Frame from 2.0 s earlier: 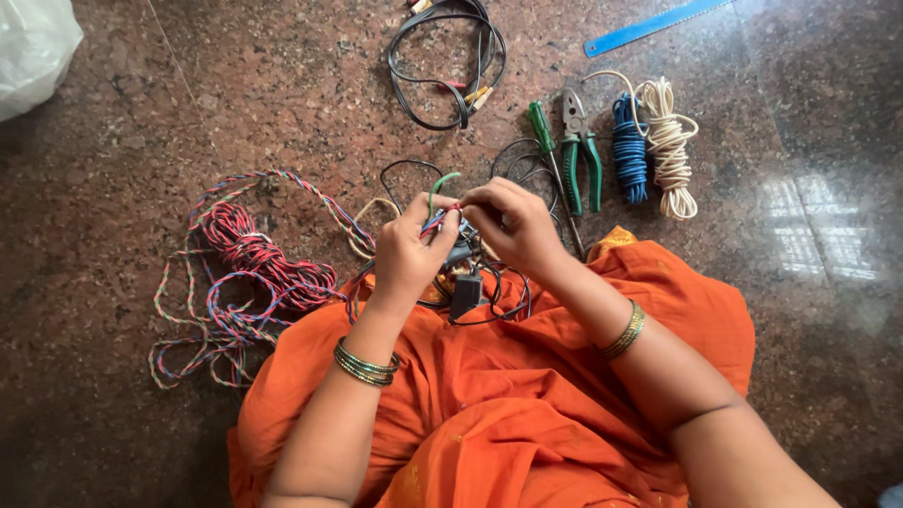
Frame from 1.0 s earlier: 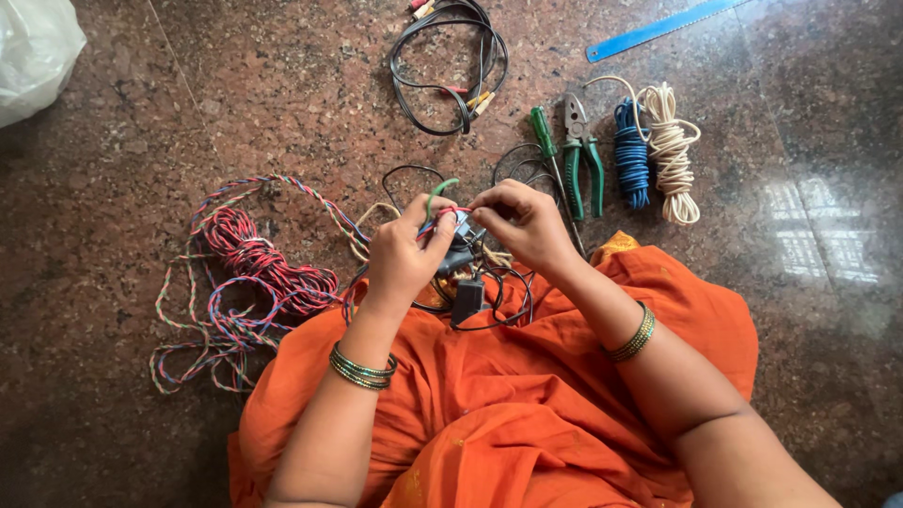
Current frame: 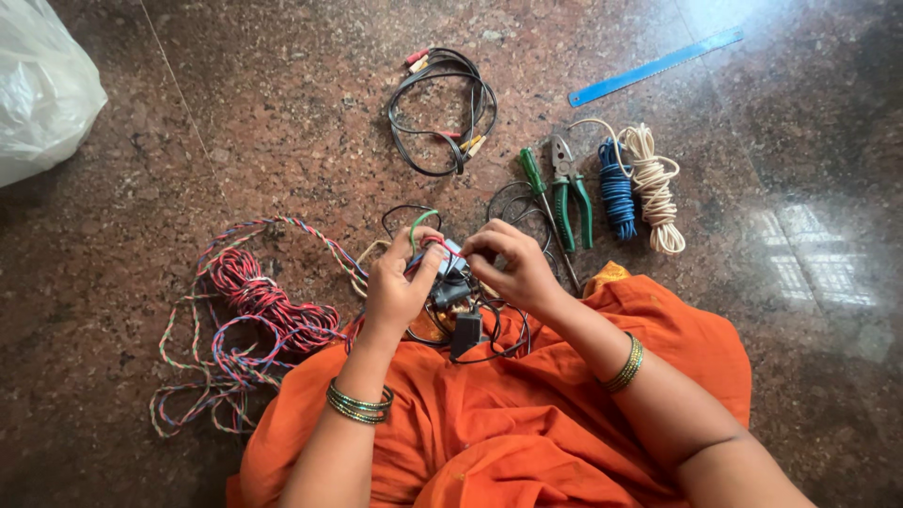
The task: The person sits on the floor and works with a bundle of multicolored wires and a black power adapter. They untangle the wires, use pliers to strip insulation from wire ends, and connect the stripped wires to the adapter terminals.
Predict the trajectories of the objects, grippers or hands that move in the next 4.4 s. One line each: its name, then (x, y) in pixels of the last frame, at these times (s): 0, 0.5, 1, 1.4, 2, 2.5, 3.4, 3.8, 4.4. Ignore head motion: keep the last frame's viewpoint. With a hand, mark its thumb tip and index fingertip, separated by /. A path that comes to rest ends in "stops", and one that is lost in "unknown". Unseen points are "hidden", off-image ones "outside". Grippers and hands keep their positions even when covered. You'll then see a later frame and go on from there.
multicolored twisted wire: (426, 244) (434, 248) (437, 258) (449, 256) (433, 246) (447, 249) (442, 260) (462, 268) (414, 210)
left hand: (437, 247)/(436, 238) (450, 254)/(447, 244) (455, 259)/(452, 249) (463, 268)/(452, 259) (429, 247)/(427, 244) (448, 249)/(442, 247) (456, 259)/(454, 236) (467, 270)/(457, 270) (412, 214)/(415, 221)
right hand: (471, 259)/(466, 251) (469, 252)/(474, 237) (470, 251)/(464, 236) (465, 257)/(461, 249) (507, 220)/(509, 216) (531, 208)/(520, 219) (457, 276)/(432, 237) (475, 274)/(471, 256) (563, 190)/(576, 186)

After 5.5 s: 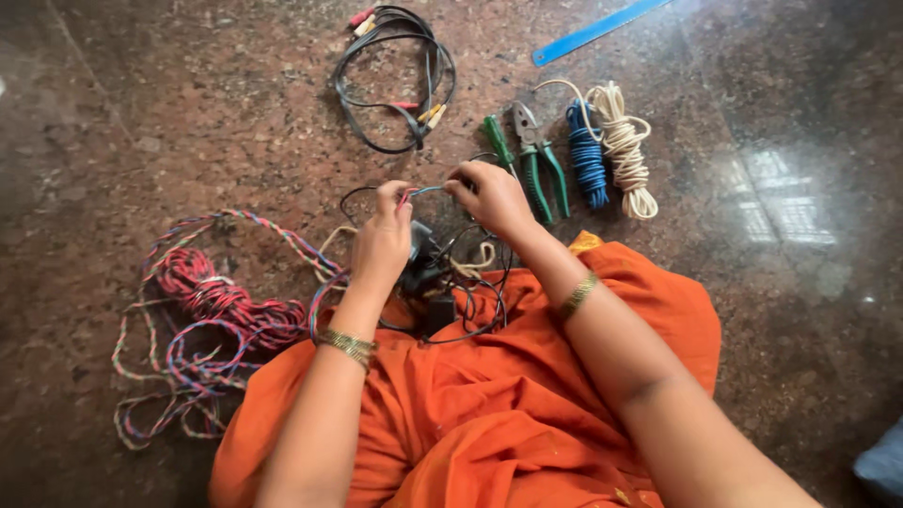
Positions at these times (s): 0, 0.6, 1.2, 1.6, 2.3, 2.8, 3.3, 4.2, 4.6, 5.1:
multicolored twisted wire: (411, 193) (418, 209) (418, 211) (405, 194) (404, 192) (405, 189) (410, 190) (411, 191) (410, 190) (404, 179)
green-handled pliers: (536, 154) (536, 154) (547, 147) (532, 131) (580, 156) (464, 206) (454, 212) (452, 205) (451, 205) (446, 193)
left hand: (406, 207)/(400, 191) (416, 205)/(403, 205) (423, 214)/(409, 211) (409, 204)/(396, 209) (404, 203)/(400, 202) (404, 198)/(399, 197) (404, 197)/(401, 195) (397, 196)/(401, 195) (397, 195)/(401, 194) (412, 184)/(407, 182)
right hand: (451, 191)/(455, 185) (547, 162)/(566, 138) (548, 182)/(576, 156) (545, 168)/(560, 159) (633, 204)/(596, 164) (483, 225)/(491, 215) (471, 231)/(482, 214) (468, 225)/(483, 208) (468, 229)/(465, 190) (455, 217)/(462, 210)

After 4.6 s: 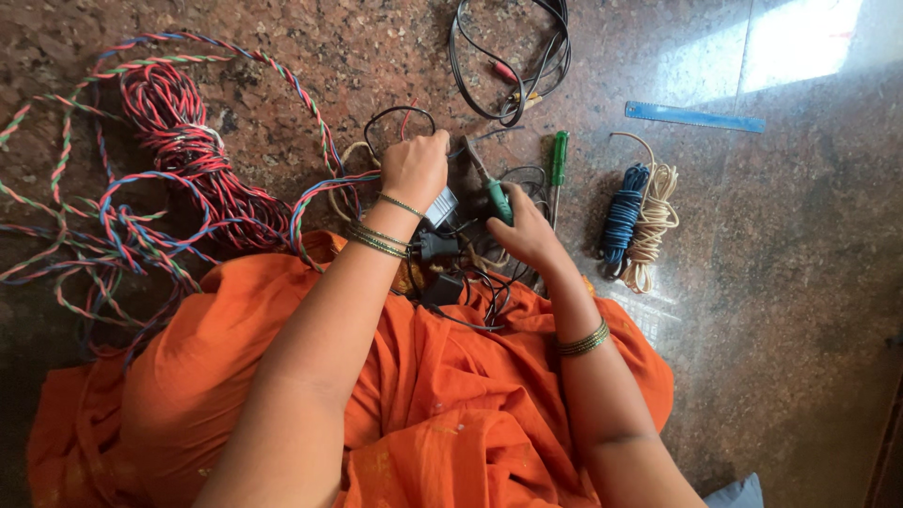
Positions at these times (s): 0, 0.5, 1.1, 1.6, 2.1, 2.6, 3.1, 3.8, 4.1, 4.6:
multicolored twisted wire: (451, 151) (467, 137) (472, 133) (471, 136) (466, 132) (465, 133) (462, 134) (462, 145) (464, 137) (472, 137)
green-handled pliers: (492, 188) (507, 174) (500, 176) (499, 180) (495, 178) (497, 180) (495, 180) (487, 198) stops
left hand: (437, 148)/(439, 149) (474, 147)/(464, 141) (473, 136)/(465, 137) (474, 137)/(461, 141) (469, 134)/(457, 141) (467, 136)/(454, 143) (463, 140)/(454, 144) (464, 146)/(455, 147) (470, 145)/(458, 145) (476, 149)/(466, 145)
right hand: (490, 219)/(504, 182) (497, 201)/(499, 198) (495, 211)/(492, 200) (497, 212)/(493, 191) (495, 206)/(489, 189) (496, 206)/(491, 191) (492, 210)/(489, 199) (477, 225)/(483, 190) (471, 207)/(482, 184) (473, 208)/(474, 212)

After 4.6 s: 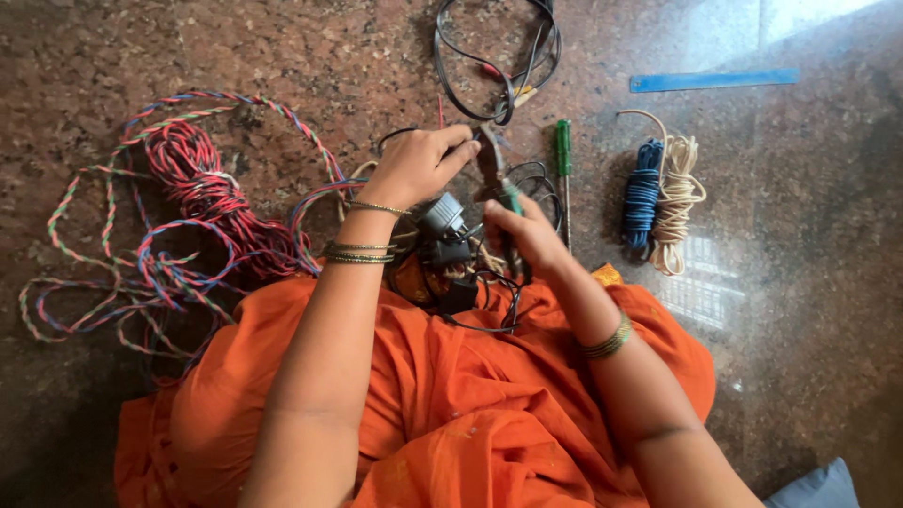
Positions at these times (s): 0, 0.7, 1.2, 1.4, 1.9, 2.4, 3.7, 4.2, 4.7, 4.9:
multicolored twisted wire: (468, 137) (462, 153) (450, 158) (448, 155) (447, 139) (436, 170) (466, 163) (444, 149) (459, 130) (462, 138)
green-handled pliers: (499, 188) (490, 204) (496, 182) (499, 179) (498, 181) (501, 203) (500, 222) (499, 221) (503, 206) (502, 205)
left hand: (473, 148)/(465, 145) (461, 153)/(465, 145) (457, 162)/(446, 162) (456, 160)/(441, 164) (455, 147)/(444, 151) (438, 108)/(443, 144) (473, 165)/(463, 191) (437, 125)/(427, 164) (466, 135)/(451, 159) (479, 137)/(460, 156)
right hand: (483, 205)/(484, 209) (468, 220)/(468, 197) (510, 207)/(517, 160) (517, 200)/(519, 160) (504, 211)/(519, 164) (492, 226)/(471, 206) (484, 246)/(494, 197) (489, 245)/(513, 197) (483, 252)/(484, 214) (475, 239)/(481, 204)

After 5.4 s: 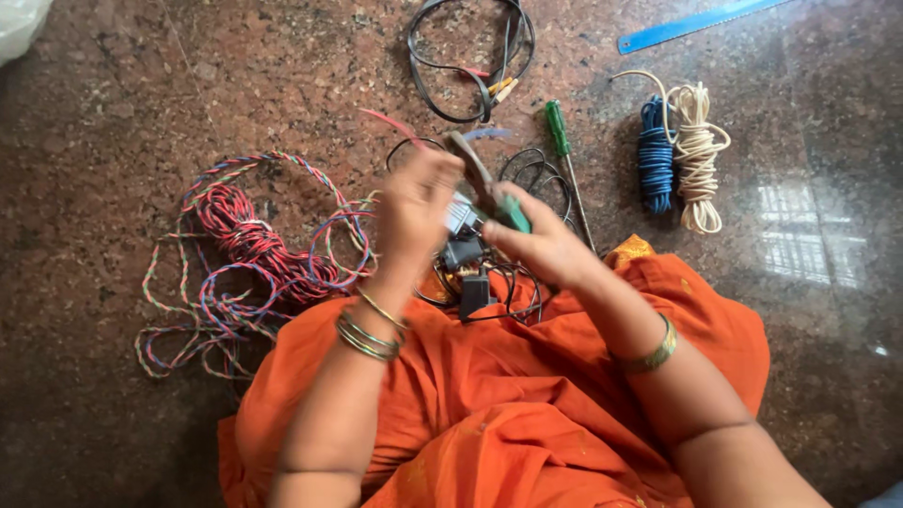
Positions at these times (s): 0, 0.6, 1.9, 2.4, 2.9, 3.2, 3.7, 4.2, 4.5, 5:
multicolored twisted wire: (440, 157) (444, 160) (411, 153) (406, 153) (409, 153) (417, 155) (425, 156) (424, 152) (417, 162) (413, 171)
green-handled pliers: (495, 196) (498, 202) (483, 211) (504, 207) (492, 217) (494, 215) (494, 211) (493, 192) (484, 195) (494, 181)
left hand: (447, 152)/(441, 175) (461, 157)/(453, 173) (383, 125)/(388, 142) (387, 141)/(401, 169) (395, 143)/(412, 167) (405, 144)/(417, 172) (417, 144)/(416, 178) (424, 138)/(415, 161) (416, 144)/(412, 158) (406, 149)/(398, 154)
right hand: (479, 238)/(476, 216) (481, 237)/(477, 208) (482, 247)/(508, 237) (504, 241)/(487, 219) (496, 252)/(490, 234) (496, 251)/(489, 227) (490, 247)/(487, 224) (486, 220)/(513, 200) (482, 218)/(506, 205) (497, 204)/(512, 171)

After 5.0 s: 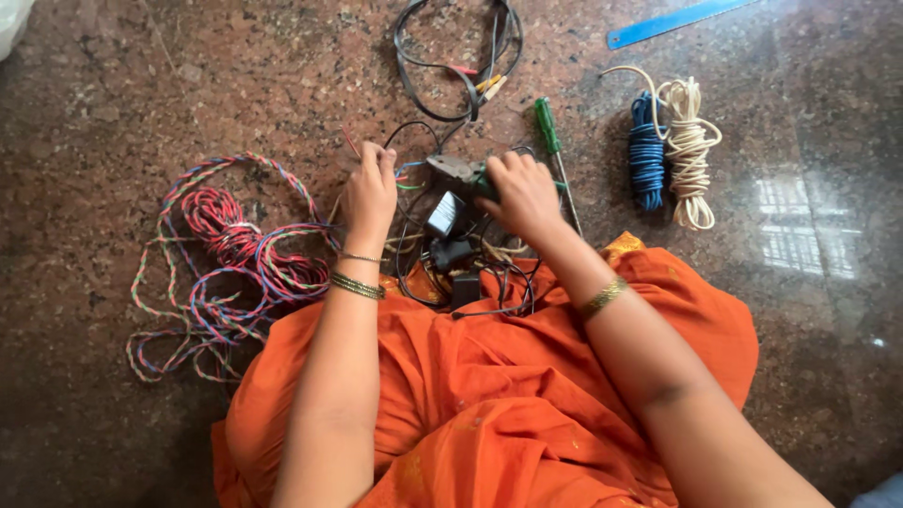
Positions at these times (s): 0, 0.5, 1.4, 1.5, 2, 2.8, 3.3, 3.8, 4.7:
multicolored twisted wire: (397, 172) (381, 166) (381, 166) (381, 166) (381, 166) (381, 166) (381, 166) (387, 171) (439, 151)
green-handled pliers: (476, 179) (488, 175) (488, 175) (488, 175) (488, 175) (488, 175) (488, 175) (475, 168) (489, 193)
left hand: (387, 151)/(380, 156) (528, 266)/(527, 250) (714, 493)/(692, 457) (713, 489)/(691, 454) (710, 490)/(751, 378) outside (538, 275)/(523, 263) (413, 180)/(417, 149) (433, 155)/(431, 156)
right hand: (480, 202)/(493, 168) (404, 270)/(393, 256) (378, 352)/(363, 339) (379, 353)/(366, 340) (386, 356)/(377, 346) (383, 355)/(363, 347) (396, 303)/(392, 292) (505, 196)/(492, 166) (503, 203)/(484, 199)

